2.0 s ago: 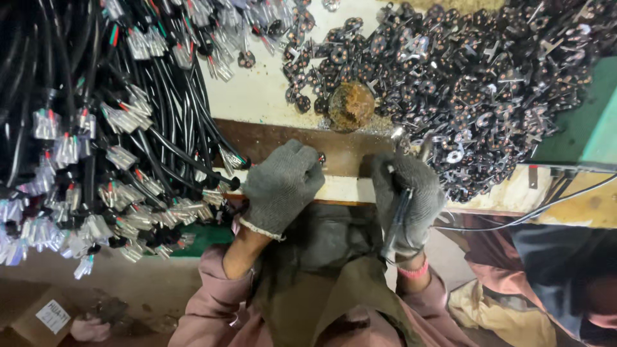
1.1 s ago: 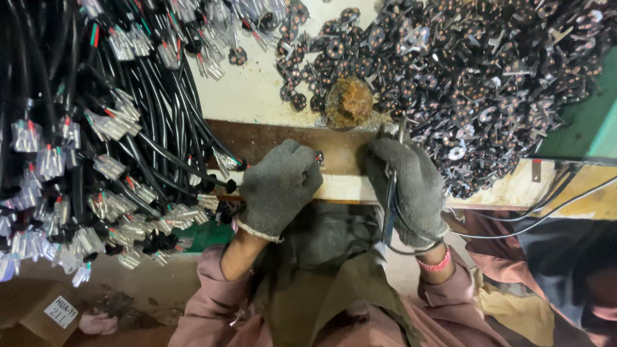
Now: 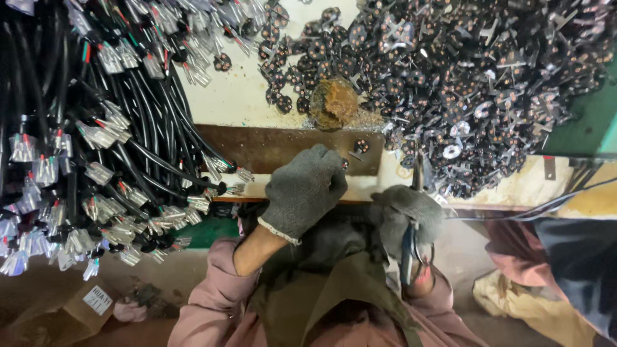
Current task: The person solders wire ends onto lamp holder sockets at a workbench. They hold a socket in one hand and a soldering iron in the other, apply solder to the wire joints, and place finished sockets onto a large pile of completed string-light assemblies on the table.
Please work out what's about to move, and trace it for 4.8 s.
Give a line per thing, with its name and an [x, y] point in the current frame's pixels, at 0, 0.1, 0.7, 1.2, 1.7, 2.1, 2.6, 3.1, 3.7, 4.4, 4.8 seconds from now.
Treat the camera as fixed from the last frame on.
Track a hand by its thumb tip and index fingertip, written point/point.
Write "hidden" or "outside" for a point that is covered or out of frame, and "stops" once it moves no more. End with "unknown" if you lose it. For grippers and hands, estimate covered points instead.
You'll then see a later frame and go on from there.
blue-handled soldering iron: [413, 222] [394, 206] [393, 187] [402, 166] [314, 168] [351, 184] [412, 184] [425, 204] [395, 216] [398, 204] [397, 208]
black cable with attached socket: [340, 167] [340, 167] [304, 184] hidden hidden hidden hidden hidden hidden hidden hidden
black cable with colored wire ends: hidden hidden hidden hidden hidden hidden hidden [23, 196] [329, 195] [336, 192] [335, 189]
left hand: [336, 169]/[334, 168] [338, 173]/[334, 170] [298, 192]/[294, 179] [429, 207]/[417, 190] [320, 182]/[317, 191] [347, 206]/[343, 206] [173, 113]/[160, 104] [98, 217]/[111, 180] [335, 204]/[332, 196] [334, 199]/[333, 187] [335, 197]/[332, 183]
right hand: [387, 201]/[387, 187] [385, 196]/[384, 182] [359, 168]/[377, 154] [392, 159]/[391, 133] [329, 220]/[328, 183] [346, 214]/[349, 177] [390, 170]/[388, 158] [379, 180]/[392, 185] [363, 200]/[373, 195] [352, 192]/[385, 173] [357, 196]/[388, 183]

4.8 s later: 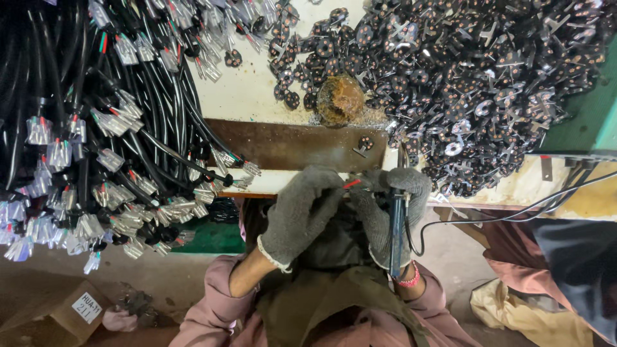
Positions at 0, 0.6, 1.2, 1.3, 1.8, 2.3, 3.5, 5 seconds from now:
blue-handled soldering iron: [398, 207] [385, 217] [396, 212] [398, 217] [406, 218] [390, 198] [386, 216] [382, 216]
round black socket with metal tab: [365, 144] [365, 144] [365, 144] [365, 144] [365, 144] [358, 151] [342, 154] [342, 155]
black cable with colored wire ends: [337, 188] [332, 188] [345, 199] [347, 200] [350, 196] [323, 139] [327, 171] [330, 171]
left hand: [338, 195]/[336, 180] [332, 194]/[333, 187] [347, 204]/[347, 199] [349, 206]/[348, 200] [351, 197]/[349, 187] [331, 136]/[326, 130] [337, 171]/[330, 170] [341, 178]/[334, 172]
right hand: [359, 196]/[389, 183] [346, 203]/[367, 186] [362, 196]/[382, 188] [365, 197]/[387, 188] [371, 191]/[384, 181] [356, 174]/[377, 173] [363, 208]/[369, 194] [358, 209]/[365, 195]

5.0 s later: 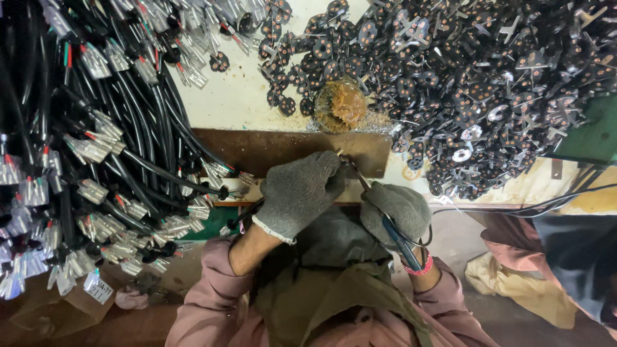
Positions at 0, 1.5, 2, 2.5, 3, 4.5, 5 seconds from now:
blue-handled soldering iron: [384, 214] [380, 214] [449, 247] [416, 231] [368, 201] [404, 207] [407, 212]
round black socket with metal tab: [342, 158] [343, 159] [321, 166] [343, 170] [341, 164] [334, 166] [308, 144]
black cable with colored wire ends: [330, 168] [330, 169] [309, 174] [331, 177] [329, 175] [337, 186] [312, 170]
left hand: [340, 175]/[333, 169] [338, 175]/[334, 164] [320, 170]/[315, 173] [334, 175]/[332, 174] [338, 186]/[334, 171] [338, 193]/[337, 188] [324, 172]/[320, 165]
right hand: [359, 206]/[366, 193] [358, 205]/[366, 194] [403, 204]/[402, 195] [393, 199]/[384, 192] [360, 185]/[370, 176] [354, 190]/[376, 177] [369, 182]/[373, 182]

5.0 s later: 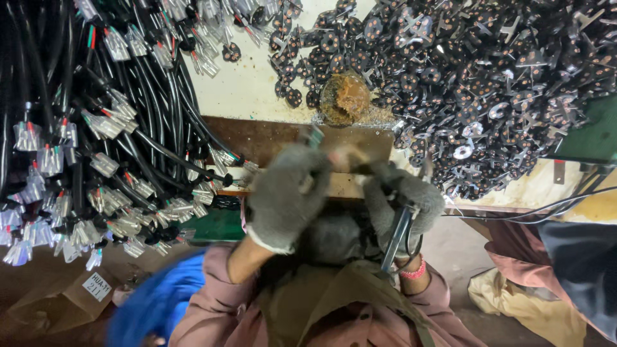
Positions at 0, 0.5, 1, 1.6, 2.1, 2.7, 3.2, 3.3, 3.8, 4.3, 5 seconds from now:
blue-handled soldering iron: [409, 212] [401, 204] [378, 205] [383, 201] [402, 200] [381, 220] [384, 217] [383, 217] [386, 217] [388, 212] [388, 217]
round black socket with metal tab: [313, 137] [291, 69] [346, 165] [350, 161] stops
black cable with colored wire ends: [316, 164] [305, 95] [342, 189] [342, 169] [338, 171] stops
left hand: [328, 167]/[325, 160] [318, 106]/[314, 103] [343, 192]/[343, 180] [338, 172]/[339, 160] [344, 168]/[340, 159] [345, 175]/[343, 163] [347, 171]/[340, 166] [346, 170]/[340, 164] [344, 172]/[341, 163] [345, 177]/[342, 165] [346, 177]/[341, 163]
right hand: [372, 182]/[376, 181] [369, 172]/[373, 163] [355, 187]/[369, 167] [351, 174]/[365, 158] [365, 188]/[378, 164] [356, 213]/[367, 196] [360, 207]/[369, 193] [360, 206]/[370, 193] [361, 210]/[371, 193] [363, 202]/[371, 190] [362, 207]/[370, 193]

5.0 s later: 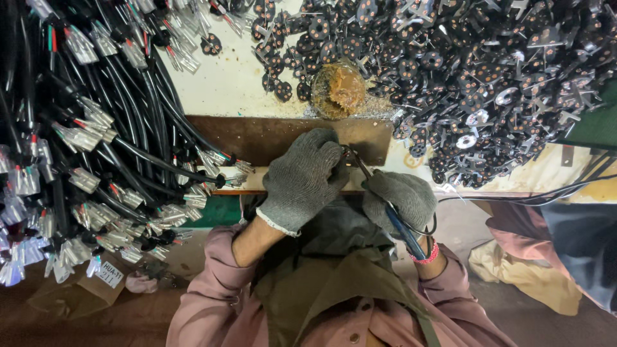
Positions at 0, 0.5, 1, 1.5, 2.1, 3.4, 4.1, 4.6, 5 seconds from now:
blue-handled soldering iron: [389, 205] [413, 195] [424, 193] [376, 170] [395, 194] [422, 166] [417, 175] [412, 212] [398, 198]
round black socket with metal tab: [348, 152] [345, 151] [312, 146] [315, 148] [332, 152] hidden hidden hidden hidden
black cable with colored wire ends: [336, 163] [335, 161] [300, 159] [303, 160] [320, 163] hidden hidden hidden hidden
round black socket with metal tab: hidden hidden hidden [372, 141] [361, 129] stops
black cable with colored wire ends: hidden hidden hidden hidden hidden hidden [119, 192] [339, 196] [331, 169]
left hand: [343, 166]/[338, 152] [341, 159]/[337, 153] [308, 150]/[303, 152] [311, 156]/[304, 154] [323, 159]/[321, 155] [341, 168]/[344, 150] [72, 212]/[58, 186] [330, 215]/[335, 198] [322, 175]/[323, 167]
right hand: [362, 196]/[369, 182] [393, 180]/[391, 173] [391, 156]/[405, 151] [361, 154]/[373, 139] [371, 173]/[374, 167] [384, 168]/[396, 149] [394, 159]/[410, 159] [386, 177]/[397, 172] [373, 173]/[384, 164]

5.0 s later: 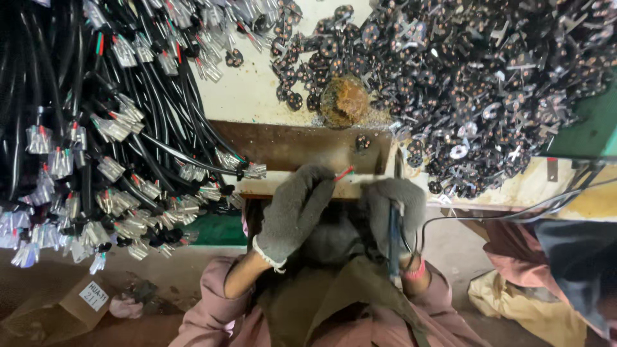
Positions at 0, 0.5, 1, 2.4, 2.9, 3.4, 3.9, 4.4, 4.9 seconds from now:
blue-handled soldering iron: [396, 212] [398, 210] [387, 215] [400, 195] [397, 194] [405, 219] [392, 213] stops
round black socket with metal tab: [362, 142] [362, 142] [362, 142] [362, 142] [363, 152] [349, 157] stops
black cable with colored wire ends: [334, 180] [336, 187] [339, 196] [314, 163] [320, 168] [334, 167] [337, 166] [341, 168] [342, 169]
left hand: [326, 185]/[326, 178] [333, 196]/[328, 183] [338, 205]/[336, 194] [319, 165]/[313, 162] [325, 166]/[318, 163] [341, 165]/[335, 167] [341, 168]/[334, 167] [350, 177]/[343, 170] [348, 176]/[345, 162]
right hand: [373, 188]/[383, 180] [352, 197]/[361, 190] [354, 198]/[356, 189] [370, 163]/[389, 153] [372, 160]/[375, 145] [384, 193]/[392, 187] [373, 208]/[382, 191] [367, 202]/[374, 192] [367, 204]/[377, 191]

